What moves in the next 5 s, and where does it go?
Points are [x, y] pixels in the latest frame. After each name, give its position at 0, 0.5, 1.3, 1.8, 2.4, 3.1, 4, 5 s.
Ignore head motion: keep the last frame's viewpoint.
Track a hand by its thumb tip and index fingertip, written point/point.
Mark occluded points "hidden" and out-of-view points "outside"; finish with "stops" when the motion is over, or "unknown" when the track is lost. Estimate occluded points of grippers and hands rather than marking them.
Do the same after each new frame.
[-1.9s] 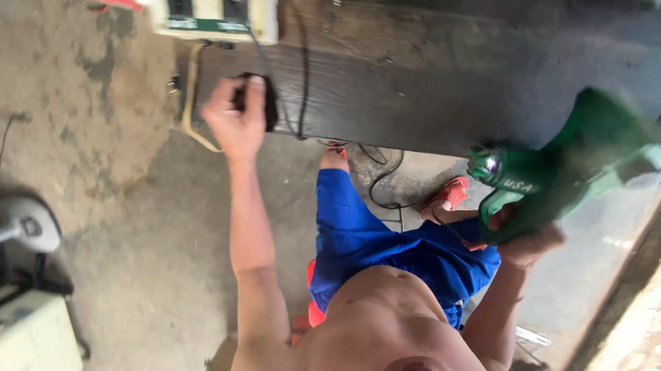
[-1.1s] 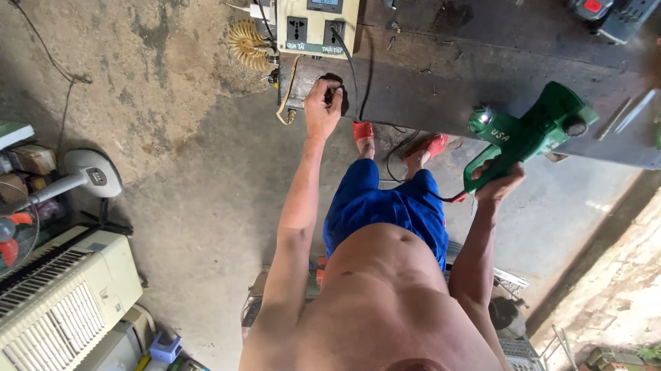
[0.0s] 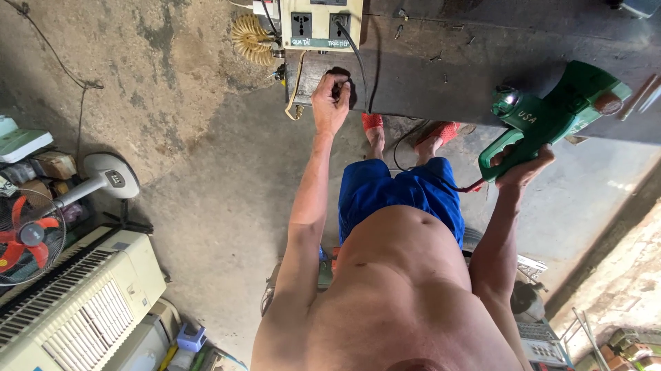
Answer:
green corded power tool marked USA: [549, 117] [550, 120] [548, 118] [548, 119] [549, 120] [547, 120] [549, 122] [545, 156]
right hand: [544, 146]/[513, 150] [543, 147]/[513, 149] [544, 148]/[514, 150] [541, 147]/[514, 149] [543, 148]/[513, 149] [543, 148]/[513, 149] [543, 148]/[516, 150] [547, 154]/[531, 148]

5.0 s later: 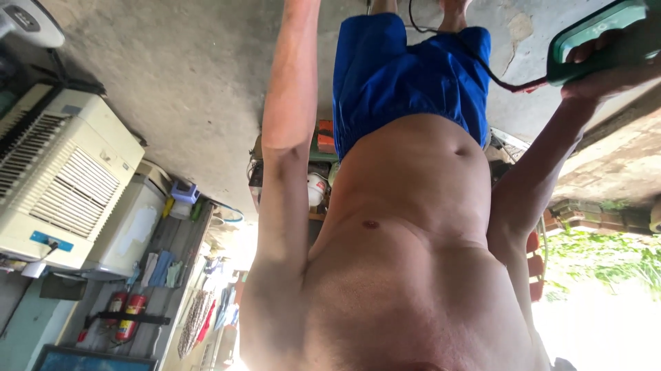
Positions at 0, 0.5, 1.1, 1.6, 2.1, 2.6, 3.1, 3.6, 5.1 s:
green corded power tool marked USA: [630, 43] outside outside outside outside outside outside outside [635, 42]
right hand: [636, 41]/[617, 27] outside/[632, 50] outside/[626, 58] outside/[623, 58] outside/[627, 52] outside/[635, 45] outside/[625, 55] outside/[623, 58] [638, 69]/[594, 54]

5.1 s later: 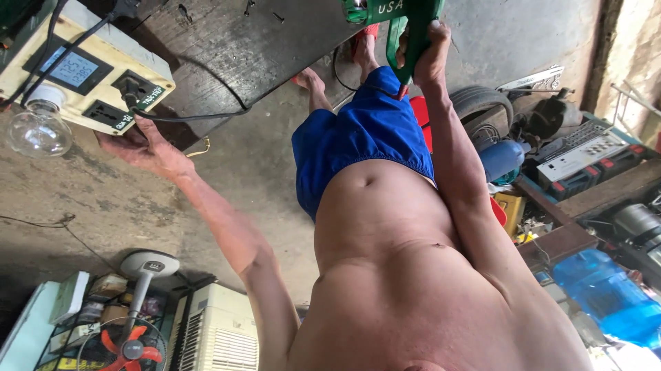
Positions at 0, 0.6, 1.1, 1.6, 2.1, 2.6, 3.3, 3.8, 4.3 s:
green corded power tool marked USA: [413, 12] [413, 11] [413, 14] [412, 14] outside outside [413, 3] [413, 6] [412, 13]
left hand: [137, 119]/[99, 121] [138, 118]/[100, 120] [138, 117]/[99, 119] [138, 116]/[98, 119] [131, 111]/[91, 116] [116, 101]/[85, 103] [60, 90]/[23, 110] [65, 112]/[24, 110] [240, 139]/[233, 139]
right hand: [432, 22]/[404, 37] [429, 22]/[403, 32] [429, 20]/[410, 20] [431, 22]/[411, 3] [437, 15]/[402, 38] [441, 10]/[408, 35] [436, 19]/[417, 26] [432, 21]/[408, 22] [434, 24]/[404, 7]

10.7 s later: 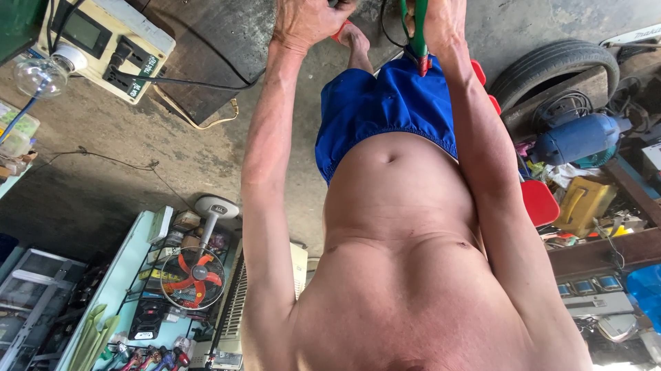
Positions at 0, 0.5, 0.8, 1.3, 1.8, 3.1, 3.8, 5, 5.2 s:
green corded power tool marked USA: hidden hidden hidden outside outside outside [433, 3] outside outside

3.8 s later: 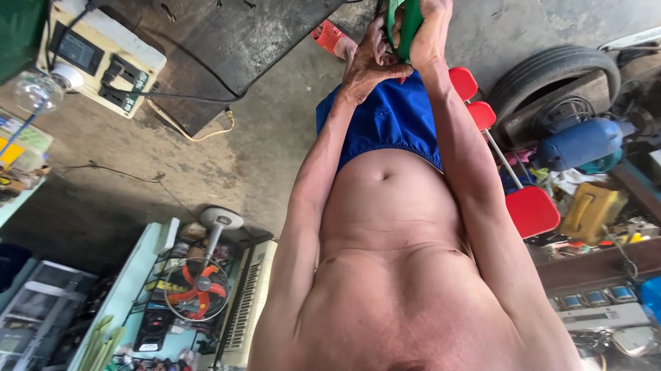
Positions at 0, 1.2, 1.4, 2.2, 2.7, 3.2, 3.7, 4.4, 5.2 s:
green corded power tool marked USA: [409, 19] outside outside outside outside outside outside outside outside
left hand: [412, 70]/[394, 11] [363, 26]/[367, 27] [371, 17]/[380, 16] [380, 26]/[393, 3] [389, 31]/[395, 32] [385, 29]/[387, 18] [383, 21]/[384, 17] [396, 23]/[399, 17] [388, 46]/[392, 40]
right hand: [417, 4]/[405, 23] outside/[370, 15] outside/[382, 7] outside/[418, 4] outside/[417, 15] [490, 2]/[418, 11] [474, 0]/[416, 14] [476, 9]/[416, 12] [415, 48]/[360, 72]

